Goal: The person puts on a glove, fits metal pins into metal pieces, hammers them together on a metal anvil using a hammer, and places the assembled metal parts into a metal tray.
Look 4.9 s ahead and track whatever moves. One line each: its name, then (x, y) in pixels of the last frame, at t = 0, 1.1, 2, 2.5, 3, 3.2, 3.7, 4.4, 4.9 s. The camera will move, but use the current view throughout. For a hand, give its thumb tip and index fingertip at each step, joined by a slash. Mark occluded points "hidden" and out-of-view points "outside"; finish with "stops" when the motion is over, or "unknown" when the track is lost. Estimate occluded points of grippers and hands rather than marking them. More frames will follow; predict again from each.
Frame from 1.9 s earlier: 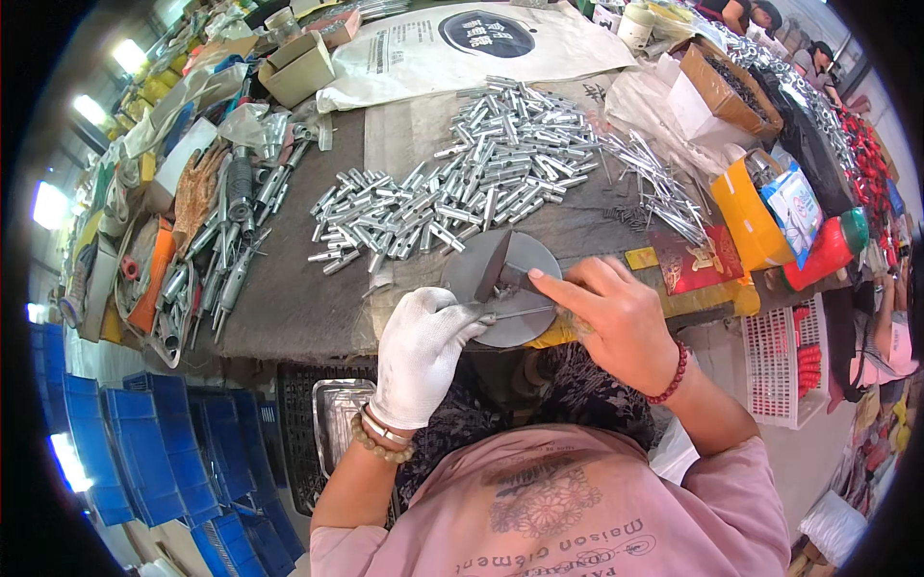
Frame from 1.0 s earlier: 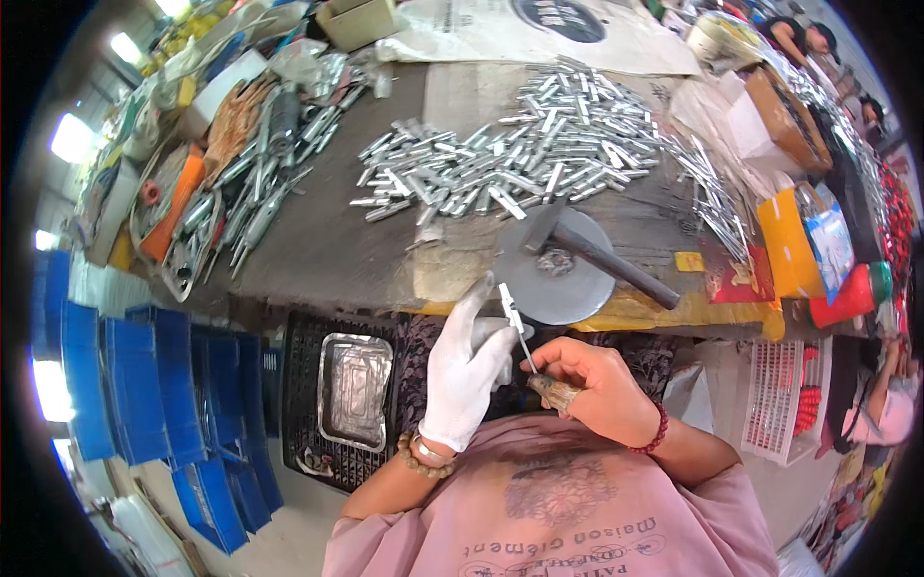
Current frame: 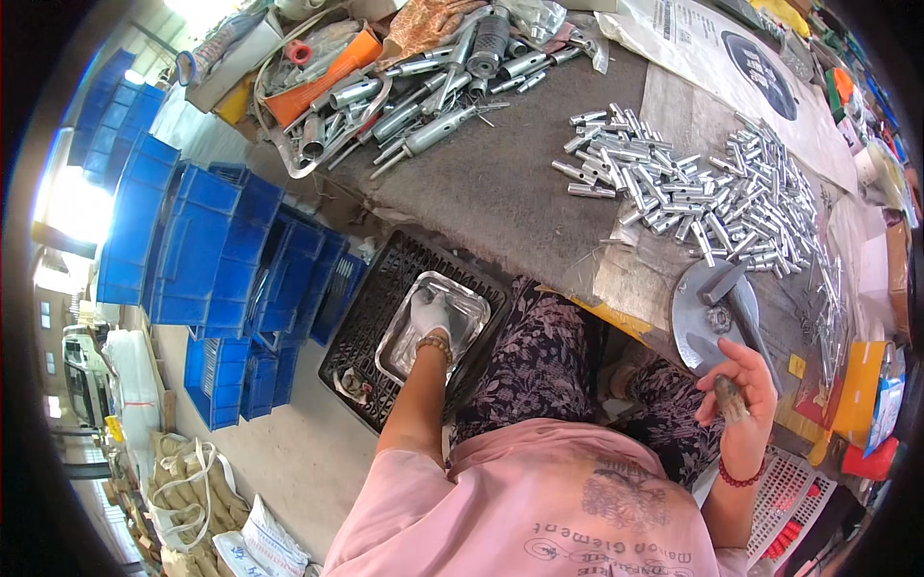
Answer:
thin metal rod: hidden hidden (721, 354) (702, 339) (692, 335) (705, 339) (713, 343) stops
left hand: (442, 292)/(427, 287) (562, 196)/(566, 183) (659, 317)/(668, 303) (659, 324)/(671, 314) (652, 326)/(670, 315) (656, 330)/(675, 316) stops
right hand: (720, 380)/(721, 342) (755, 397)/(769, 369) (730, 378)/(740, 365) (716, 365)/(717, 350) (730, 357)/(736, 338) (792, 340)/(801, 327) (783, 336)/(791, 322) (709, 352)/(707, 344) (742, 355)/(753, 313)

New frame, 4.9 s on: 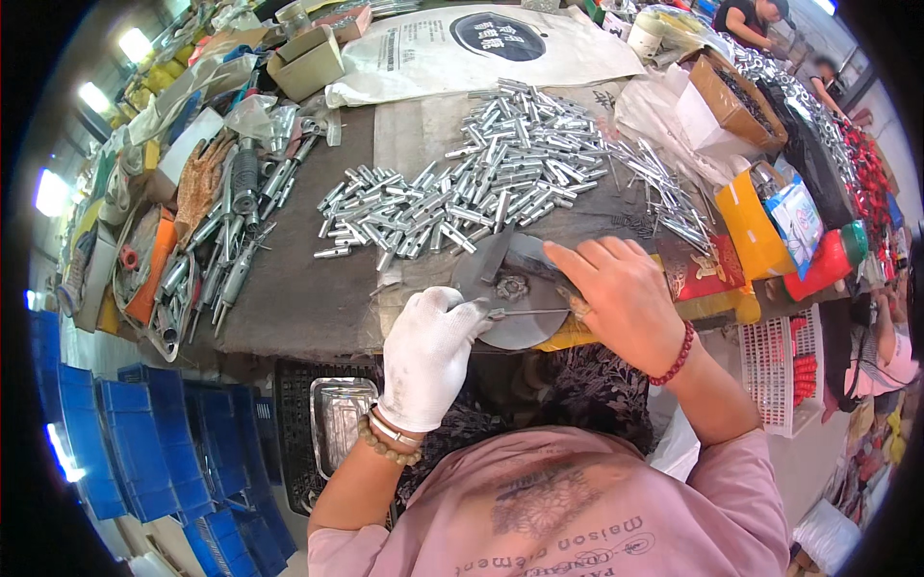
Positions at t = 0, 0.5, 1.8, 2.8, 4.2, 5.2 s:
dark hammer: (539, 267) (541, 312) (543, 274) stops
silver metal cylinder: (491, 314) (486, 317) (463, 339) (345, 393) hidden hidden
thin metal rod: (537, 312) (522, 320) (496, 384) hidden hidden hidden
silver metal cylinder: hidden hidden hidden hidden (365, 260) (491, 316)
left hand: (477, 329)/(483, 310) (481, 330)/(482, 311) (470, 364)/(433, 318) (348, 393)/(338, 395) (379, 272)/(369, 236) (481, 327)/(482, 312)
right hand: (573, 299)/(551, 260) (597, 340)/(551, 307) (523, 417)/(509, 382) (579, 325)/(568, 286) (678, 248)/(677, 225) (566, 327)/(558, 314)

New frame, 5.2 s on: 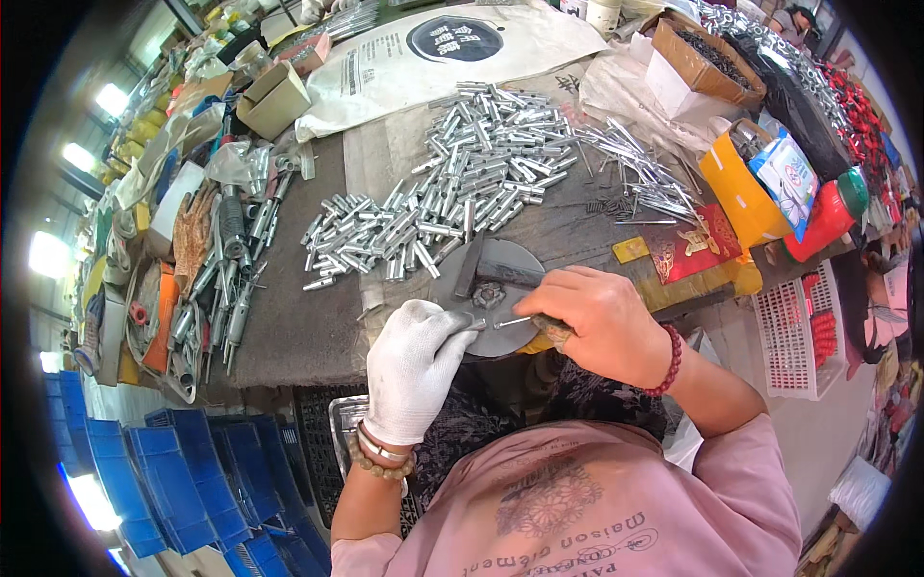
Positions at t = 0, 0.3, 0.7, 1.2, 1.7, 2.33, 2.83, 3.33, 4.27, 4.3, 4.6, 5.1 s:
dark hammer: (520, 277) (520, 277) (520, 277) (520, 277) (520, 277) (520, 277) (520, 277) (539, 294) (536, 277) stops
silver metal cylinder: (474, 325) (475, 329) (475, 329) (471, 332) (473, 332) (472, 330) (471, 328) (476, 324) (475, 334) (474, 334) (475, 327) (408, 360)
thin metal rod: (515, 320) (504, 322) (497, 325) (519, 316) (520, 316) hidden hidden (519, 315) (511, 335) (511, 337) (507, 365) (455, 411)
left hand: (465, 337)/(463, 322) (463, 341)/(463, 327) (462, 341)/(463, 325) (459, 342)/(460, 328) (462, 343)/(466, 326) (464, 344)/(466, 324) (462, 343)/(465, 322) (468, 341)/(470, 323) (462, 345)/(462, 328) (462, 344)/(463, 327) (450, 358)/(428, 315) (415, 386)/(381, 349)
right hand: (549, 326)/(537, 314) (537, 331)/(535, 326) (530, 328)/(527, 326) (605, 224)/(603, 210) (576, 241)/(573, 225) (513, 324)/(491, 320) (511, 332)/(491, 322) (585, 324)/(542, 280) (560, 330)/(530, 308) (558, 344)/(533, 324) (534, 399)/(520, 372) (529, 396)/(499, 353)

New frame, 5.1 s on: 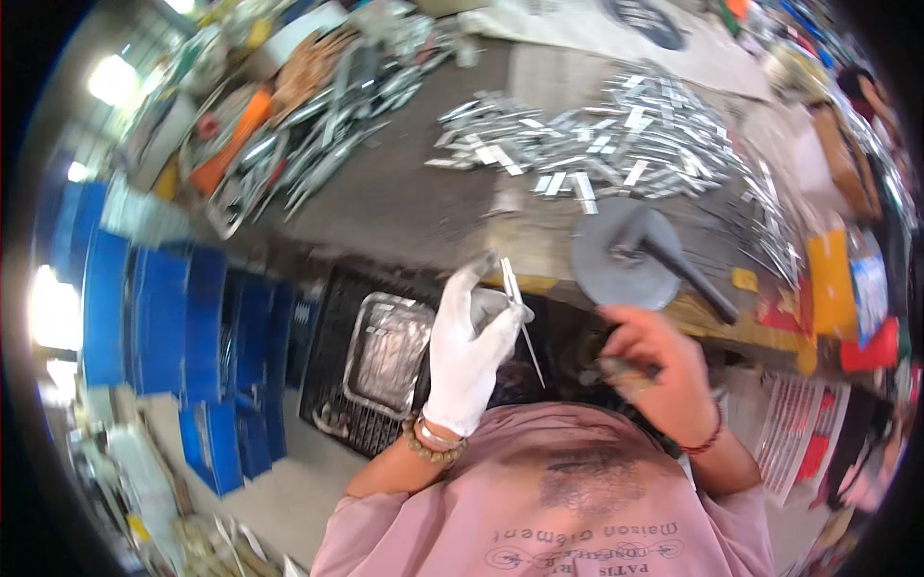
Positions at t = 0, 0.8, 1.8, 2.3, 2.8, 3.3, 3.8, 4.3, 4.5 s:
silver metal cylinder: hidden hidden hidden (551, 186) (592, 266) (591, 272) (593, 275) stops
left hand: (507, 310)/(483, 259) (393, 322)/(379, 320) (522, 211)/(532, 196) (555, 202)/(559, 178) (574, 276)/(581, 260) (577, 280)/(585, 263) (573, 281)/(584, 264) stops
right hand: (612, 368)/(610, 314) (671, 311)/(669, 264) (657, 327)/(650, 285) (752, 288)/(759, 267) (740, 285)/(746, 243) (661, 301)/(662, 295) (660, 304)/(659, 296) (668, 292)/(659, 270) (741, 248)/(743, 233)

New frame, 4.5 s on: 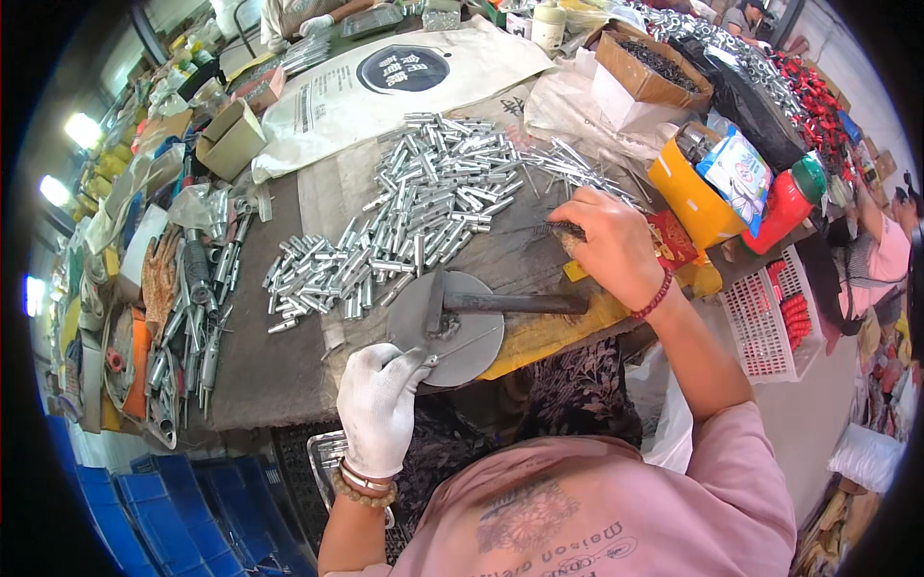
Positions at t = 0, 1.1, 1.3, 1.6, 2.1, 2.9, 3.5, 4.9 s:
dark hammer: (502, 303) (502, 303) (502, 303) (502, 303) (502, 303) (479, 323) (467, 337) (491, 314)
silver metal cylinder: (429, 361) (431, 358) (429, 358) (430, 358) (433, 358) (432, 356) (429, 360) (328, 440)
thin metal rod: (463, 343) hidden hidden hidden (468, 348) (470, 344) (461, 350) (379, 455)
left hand: (423, 374)/(420, 354) (427, 371)/(424, 352) (426, 370)/(423, 353) (424, 374)/(424, 355) (425, 373)/(424, 351) (423, 372)/(422, 352) (421, 371)/(421, 352) (342, 452)/(316, 436)
right hand: (568, 237)/(560, 224) (469, 347)/(445, 344) (470, 348)/(441, 346) (463, 349)/(443, 344) (491, 340)/(461, 313) (520, 352)/(475, 324) (524, 354)/(468, 335) (496, 384)/(467, 362)

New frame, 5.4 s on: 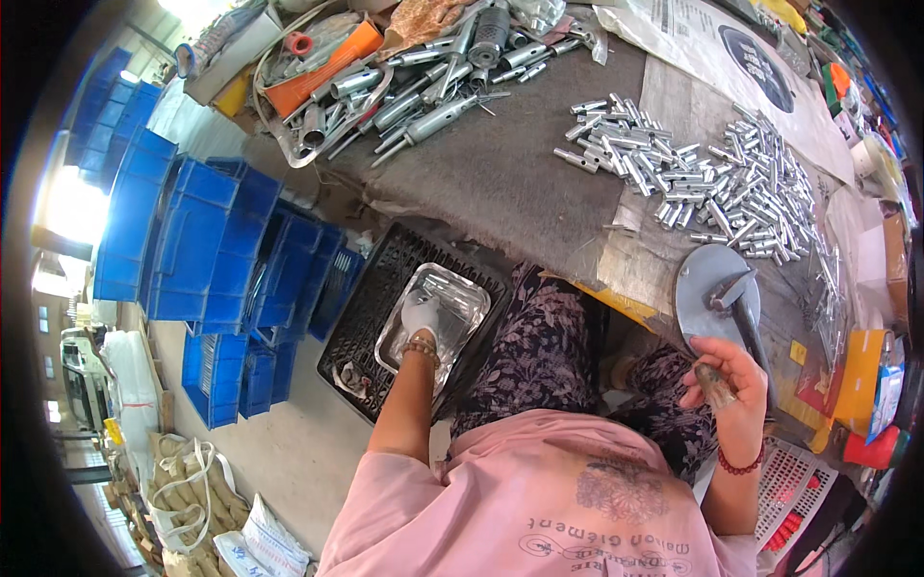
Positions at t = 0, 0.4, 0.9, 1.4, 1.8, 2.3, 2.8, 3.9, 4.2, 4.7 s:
silver metal cylinder: hidden hidden hidden hidden (595, 157) (620, 206) (676, 311) stops
thin metal rod: hidden hidden hidden hidden hidden (825, 330) (710, 328) (704, 331) stops
left hand: (435, 296)/(421, 289) (417, 284)/(407, 279) (575, 193)/(567, 140) (576, 171)/(574, 129) (585, 177)/(598, 153) (620, 226)/(622, 210) (664, 317)/(678, 300) (658, 318)/(670, 304) stops
right hand: (698, 375)/(693, 342) (698, 377)/(693, 344) (682, 386)/(678, 357) (765, 382)/(775, 351) (819, 337)/(827, 322) (822, 338)/(827, 332) (725, 357)/(734, 345) (726, 348)/(724, 336) (795, 325)/(801, 314) (788, 309)/(795, 299)

